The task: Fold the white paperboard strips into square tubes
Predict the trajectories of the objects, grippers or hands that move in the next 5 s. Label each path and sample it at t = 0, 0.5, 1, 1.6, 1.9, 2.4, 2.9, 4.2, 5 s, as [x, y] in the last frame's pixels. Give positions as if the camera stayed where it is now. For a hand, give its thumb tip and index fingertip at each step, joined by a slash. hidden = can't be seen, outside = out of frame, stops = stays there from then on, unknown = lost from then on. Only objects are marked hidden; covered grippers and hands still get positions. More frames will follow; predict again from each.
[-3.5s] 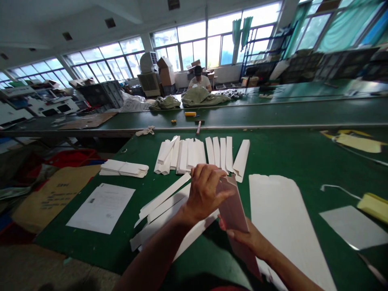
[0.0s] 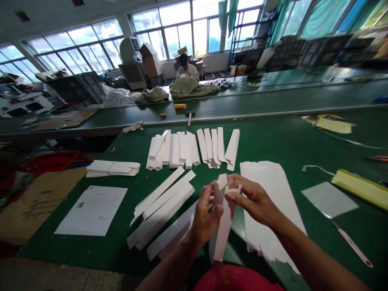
white paperboard tube being folded: [223, 217] [221, 219] [221, 221] [222, 216] [224, 219] [230, 229] [237, 236] [219, 223] [217, 215]
left hand: [222, 206]/[221, 187] [214, 193]/[217, 183] [215, 191]/[218, 179] [243, 218]/[213, 186] [239, 219]/[213, 190] [242, 228]/[213, 195] [245, 236]/[215, 198] [223, 221]/[212, 207] [220, 213]/[210, 203]
right hand: [228, 194]/[228, 198] [225, 191]/[225, 181] [225, 188]/[225, 195] [223, 203]/[218, 202] [227, 214]/[222, 206] [231, 217]/[229, 219] [228, 225]/[235, 217] [224, 208]/[226, 217] [225, 214]/[213, 212]

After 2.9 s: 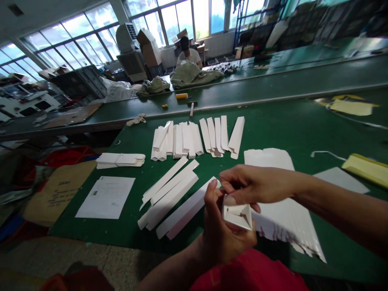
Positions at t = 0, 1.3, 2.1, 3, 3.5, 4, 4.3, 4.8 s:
white paperboard tube being folded: [237, 217] [220, 205] [218, 198] [221, 201] [221, 199] [219, 196] [220, 198] [216, 194]
left hand: [245, 217]/[216, 182] [224, 204]/[213, 190] [221, 196]/[211, 187] [223, 199]/[209, 184] [225, 200]/[208, 182] [220, 203]/[207, 180] [221, 202]/[210, 180] [220, 193]/[207, 183]
right hand: [228, 206]/[235, 199] [225, 191]/[227, 199] [225, 197]/[214, 196] [221, 193]/[224, 195] [223, 191]/[223, 193] [221, 193]/[221, 187] [222, 195]/[219, 186] [226, 197]/[214, 179]

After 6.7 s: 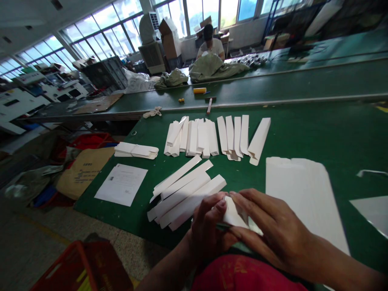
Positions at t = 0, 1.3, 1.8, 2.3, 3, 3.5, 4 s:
white paperboard tube being folded: [232, 213] [220, 205] [204, 227] [204, 226] [212, 213] [229, 164] [224, 134]
bunch of folded white tubes: [182, 192] [182, 192] [182, 192] [187, 194] [202, 201] [223, 158] [230, 128]
left hand: [235, 232]/[225, 204] [233, 212]/[206, 184] [236, 204]/[221, 169] [179, 176]/[167, 166] unknown
right hand: [241, 224]/[231, 200] [227, 217]/[218, 200] [229, 187]/[233, 197] [219, 199]/[221, 210] [217, 195]/[216, 201] [242, 133]/[240, 142] [261, 130]/[261, 137]

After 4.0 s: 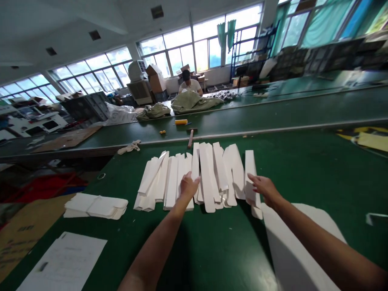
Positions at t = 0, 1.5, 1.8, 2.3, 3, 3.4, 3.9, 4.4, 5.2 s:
bunch of folded white tubes: [212, 172] [220, 176] stops
large stack of flat white paperboard blanks: [303, 255] outside outside outside outside outside outside outside outside
right hand: [247, 173]/[249, 180] outside outside outside outside outside outside outside [309, 290]/outside

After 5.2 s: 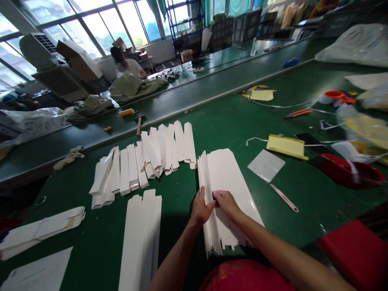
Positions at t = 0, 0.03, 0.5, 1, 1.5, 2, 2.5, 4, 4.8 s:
large stack of flat white paperboard blanks: [226, 199] [226, 199] [225, 199] [225, 200] [223, 201] [222, 202] [223, 203] [222, 203] [220, 213]
left hand: [214, 203]/[203, 187] [213, 203]/[204, 187] [209, 203]/[200, 187] [208, 201]/[198, 184] [202, 204]/[197, 185] [202, 205]/[198, 185] [203, 204]/[198, 186] [206, 202]/[202, 187] [202, 213]/[196, 192]
right hand: [210, 191]/[213, 202] [210, 191]/[213, 202] [205, 192]/[209, 202] [205, 191]/[209, 202] [215, 191]/[217, 190] [219, 189]/[221, 182] [214, 194]/[215, 188] [209, 196]/[209, 200] [206, 207]/[206, 210]

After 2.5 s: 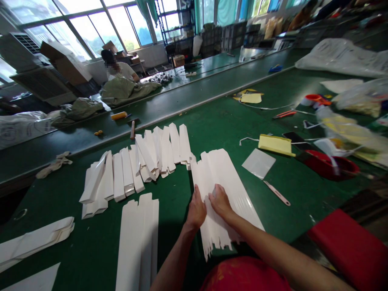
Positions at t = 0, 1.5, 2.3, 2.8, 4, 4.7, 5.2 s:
large stack of flat white paperboard blanks: [222, 200] [221, 200] [220, 209] [219, 214] [229, 203] [311, 162] [299, 172]
left hand: [202, 204]/[195, 186] [204, 202]/[200, 187] [201, 212]/[194, 192] [198, 225]/[191, 202] [223, 208]/[213, 196] [213, 205]/[204, 199] [165, 260]/[139, 263]
right hand: [212, 193]/[213, 187] [208, 196]/[207, 199] [204, 206]/[204, 210] [194, 210]/[195, 219] [221, 192]/[228, 192] [290, 159]/[294, 160] [280, 162]/[287, 162]

